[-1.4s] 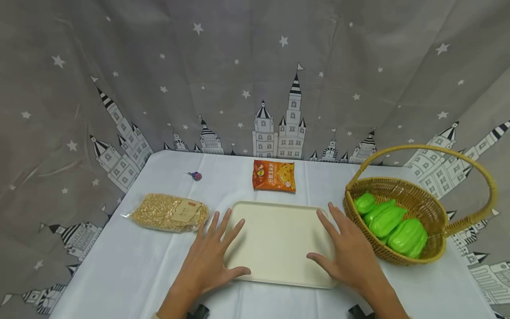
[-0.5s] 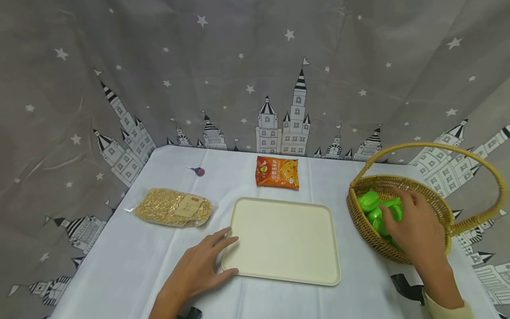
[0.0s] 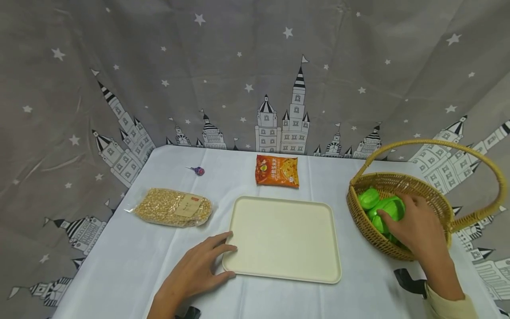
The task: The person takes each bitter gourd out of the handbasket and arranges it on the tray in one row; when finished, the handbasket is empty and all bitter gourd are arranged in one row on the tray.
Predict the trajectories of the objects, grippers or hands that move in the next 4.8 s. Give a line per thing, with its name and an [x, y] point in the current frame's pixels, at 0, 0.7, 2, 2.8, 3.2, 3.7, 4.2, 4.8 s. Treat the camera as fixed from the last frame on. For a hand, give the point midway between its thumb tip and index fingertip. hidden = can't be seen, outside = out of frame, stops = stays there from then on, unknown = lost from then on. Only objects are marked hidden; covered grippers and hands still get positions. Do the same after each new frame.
green bitter gourd: [388, 215] [381, 212] [343, 212] [271, 220] [254, 218] [243, 215] stops
right hand: [378, 203] [368, 206] [328, 209] [255, 220] [239, 216] [228, 212] [228, 207] [237, 205]

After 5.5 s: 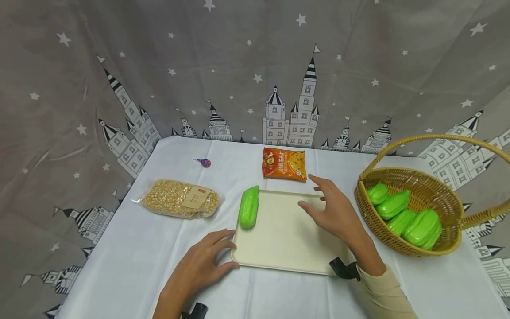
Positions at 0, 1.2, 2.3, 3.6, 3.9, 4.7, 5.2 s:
green bitter gourd: [422, 227] hidden [420, 226] [389, 208] [366, 205] [318, 212] [297, 216]
right hand: [294, 190] [377, 199] [409, 213] [378, 200] [354, 200] [304, 207] [283, 210]

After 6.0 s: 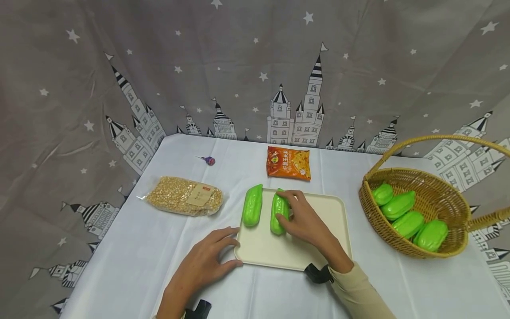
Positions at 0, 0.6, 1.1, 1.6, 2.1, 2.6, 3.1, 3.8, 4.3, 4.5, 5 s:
green bitter gourd: [280, 213] [272, 209] stops
right hand: [268, 204] [261, 199] [260, 198] [264, 198] [287, 196] [328, 188] [370, 180] [389, 191] stops

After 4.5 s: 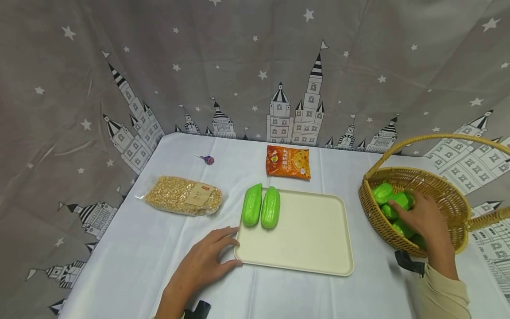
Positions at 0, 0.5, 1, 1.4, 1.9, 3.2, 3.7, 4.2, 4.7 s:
green bitter gourd: [398, 205] [398, 201] [402, 195] [403, 194] [395, 197] [335, 197] [314, 197] [303, 199] [293, 207]
right hand: [390, 197] [389, 194] [394, 190] [395, 189] [385, 196] [322, 196] [300, 196] [289, 197] [279, 206]

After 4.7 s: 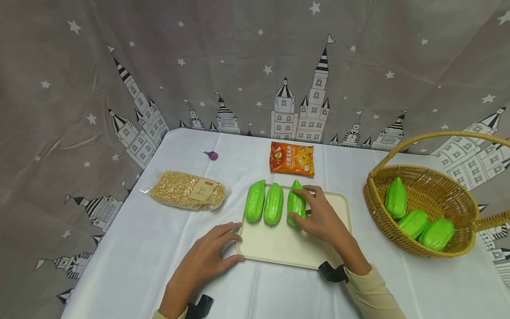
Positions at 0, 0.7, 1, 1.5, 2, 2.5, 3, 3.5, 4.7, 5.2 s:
right hand: [282, 203] [278, 201] [279, 200] [294, 195] [341, 188] [367, 184] [379, 185] [384, 186] [387, 183] [383, 184]

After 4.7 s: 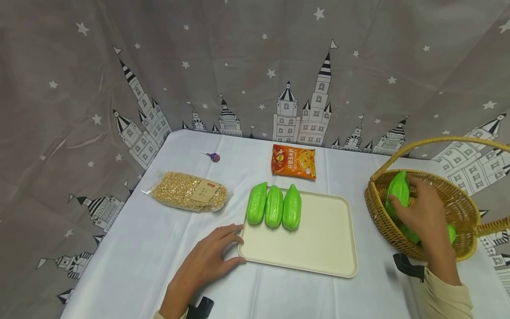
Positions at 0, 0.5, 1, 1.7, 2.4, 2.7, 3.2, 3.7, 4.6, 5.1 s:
green bitter gourd: [398, 194] [394, 194] [373, 197] [342, 196] [327, 200] [320, 203] [313, 207] stops
right hand: [389, 187] [385, 187] [362, 190] [330, 188] [316, 192] [309, 195] [301, 199] [298, 200] [299, 201] [307, 201]

